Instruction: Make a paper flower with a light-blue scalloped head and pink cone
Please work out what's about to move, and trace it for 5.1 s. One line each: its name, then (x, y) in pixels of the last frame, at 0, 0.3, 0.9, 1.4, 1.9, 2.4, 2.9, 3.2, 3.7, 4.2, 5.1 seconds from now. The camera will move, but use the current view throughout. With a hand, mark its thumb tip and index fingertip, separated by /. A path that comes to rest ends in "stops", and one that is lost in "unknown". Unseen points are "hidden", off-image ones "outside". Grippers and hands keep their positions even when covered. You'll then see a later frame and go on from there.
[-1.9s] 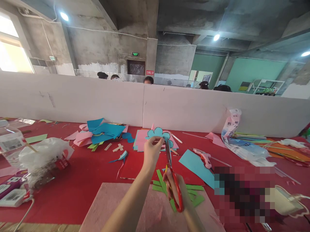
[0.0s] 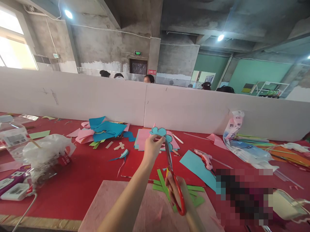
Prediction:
light-blue scalloped paper ring: (161, 137) (161, 137) (161, 136) (160, 136) (156, 136) (153, 144) (158, 155) (160, 156) stops
red and yellow handled scissors: (172, 175) (172, 175) (172, 176) (171, 176) (171, 178) (195, 165) (195, 171) stops
left hand: (164, 137)/(164, 140) (165, 138)/(164, 141) (165, 138)/(164, 141) (164, 139)/(162, 142) (159, 135)/(158, 139) (156, 143)/(155, 147) (161, 155)/(159, 159) (164, 160)/(162, 163) (162, 160)/(161, 162) (163, 162)/(163, 162) (160, 164)/(161, 166)
right hand: (167, 172)/(168, 184) (166, 174)/(169, 184) (167, 174)/(169, 187) (167, 175)/(168, 187) (164, 180)/(168, 188) (194, 170)/(198, 174) (168, 154)/(166, 159) (165, 155)/(164, 158) (168, 154)/(166, 157) (165, 156)/(164, 158) (167, 155)/(166, 159)

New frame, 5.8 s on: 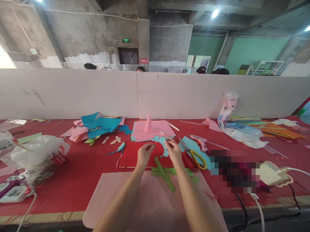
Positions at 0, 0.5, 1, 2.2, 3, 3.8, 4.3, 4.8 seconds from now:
light-blue scalloped paper ring: (163, 143) (158, 146) (156, 146) (167, 142) (169, 140) (168, 139) (157, 150) (158, 146)
pink paper cone: (149, 125) (149, 125) (149, 125) (148, 126) hidden (149, 146) stops
left hand: (153, 146)/(154, 146) (160, 149)/(160, 151) (158, 150)/(158, 152) (153, 117)/(152, 115) unknown
right hand: (166, 141)/(165, 144) (162, 144)/(161, 146) (161, 144)/(160, 147) (171, 141)/(170, 143) (174, 140)/(172, 141) (172, 141)/(170, 141) (161, 147)/(164, 154) (162, 145)/(166, 151)

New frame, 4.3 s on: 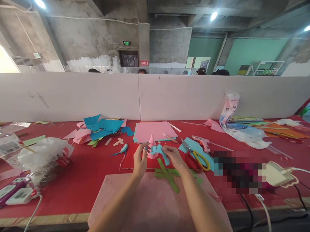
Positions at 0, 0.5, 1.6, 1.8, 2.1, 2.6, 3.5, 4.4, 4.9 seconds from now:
left hand: (146, 148)/(150, 145) (150, 149)/(150, 149) (155, 152)/(155, 152) (155, 153)/(154, 153) (154, 152)/(156, 154) (150, 148)/(154, 151) (147, 147)/(151, 149) (152, 149)/(152, 147) (151, 148)/(152, 152)
right hand: (164, 148)/(167, 155) (165, 146)/(168, 152) (164, 147)/(163, 152) (164, 147)/(162, 148) (164, 146)/(164, 151) (163, 148)/(162, 151) (164, 147)/(161, 150) (163, 148)/(161, 153) (162, 148)/(161, 153)

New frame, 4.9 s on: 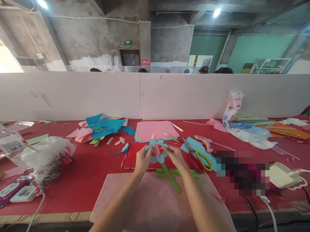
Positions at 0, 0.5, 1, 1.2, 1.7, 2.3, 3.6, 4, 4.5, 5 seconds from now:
light-blue scalloped paper ring: (156, 151) (157, 152) (160, 151) (159, 151) (161, 150) (160, 143) (161, 142) (160, 141) (156, 139) (155, 147)
left hand: (152, 148)/(154, 152) (149, 146)/(152, 150) (152, 147)/(154, 149) (150, 147)/(153, 151) (154, 148)/(156, 152) (151, 146)/(156, 147) (158, 152)/(158, 155) (157, 151)/(157, 154) (149, 145)/(153, 149) (151, 149)/(149, 154)
right hand: (164, 148)/(163, 152) (164, 147)/(162, 154) (166, 145)/(164, 151) (166, 145)/(163, 150) (169, 144)/(163, 147) (168, 145)/(163, 145) (165, 148)/(163, 150) (169, 143)/(169, 149) (166, 144)/(167, 151) (169, 144)/(169, 154)

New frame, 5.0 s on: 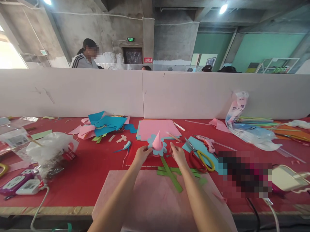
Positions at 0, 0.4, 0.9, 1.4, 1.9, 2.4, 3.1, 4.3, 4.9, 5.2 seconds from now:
light-blue scalloped paper ring: (157, 146) (155, 151) (153, 152) (155, 154) (156, 156) (155, 156) (157, 155) (152, 139) (155, 154) (154, 152)
pink paper cone: (157, 142) (157, 142) (157, 142) (154, 144) (155, 145) (155, 145) (155, 143) (150, 143) (151, 144) (148, 143)
left hand: (152, 147)/(151, 152) (147, 148)/(146, 152) (146, 150)/(144, 152) (155, 152)/(151, 142) (154, 157)/(151, 146) unknown
right hand: (170, 143)/(171, 153) (167, 146)/(166, 144) (165, 151)/(163, 150) (161, 151)/(160, 144) (160, 155)/(158, 147) (169, 145)/(165, 146) (170, 146)/(167, 143) (172, 147)/(169, 144) (170, 148)/(167, 146) (167, 149)/(166, 148)

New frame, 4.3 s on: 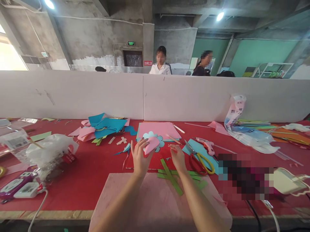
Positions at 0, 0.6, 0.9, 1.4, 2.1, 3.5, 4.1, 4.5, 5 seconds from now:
light-blue scalloped paper ring: (153, 141) (155, 157) (154, 154) (152, 155) (151, 156) (159, 153) (165, 152) (161, 147) (152, 142)
pink paper cone: (151, 146) (151, 147) (148, 145) (146, 146) (146, 146) (147, 149) (160, 150) (173, 149) (177, 139)
left hand: (153, 149)/(149, 144) (156, 152)/(149, 141) (152, 149)/(147, 139) (151, 148)/(145, 139) (152, 148)/(146, 139) (150, 145)/(149, 142) (154, 148)/(155, 148) (150, 145)/(150, 148) (143, 143)/(144, 143)
right hand: (173, 149)/(169, 147) (170, 151)/(167, 148) (167, 151)/(166, 150) (162, 159)/(165, 156) (161, 156)/(162, 168) (163, 151)/(161, 152) (169, 150)/(165, 150) (176, 144)/(172, 143) (185, 143)/(185, 148)

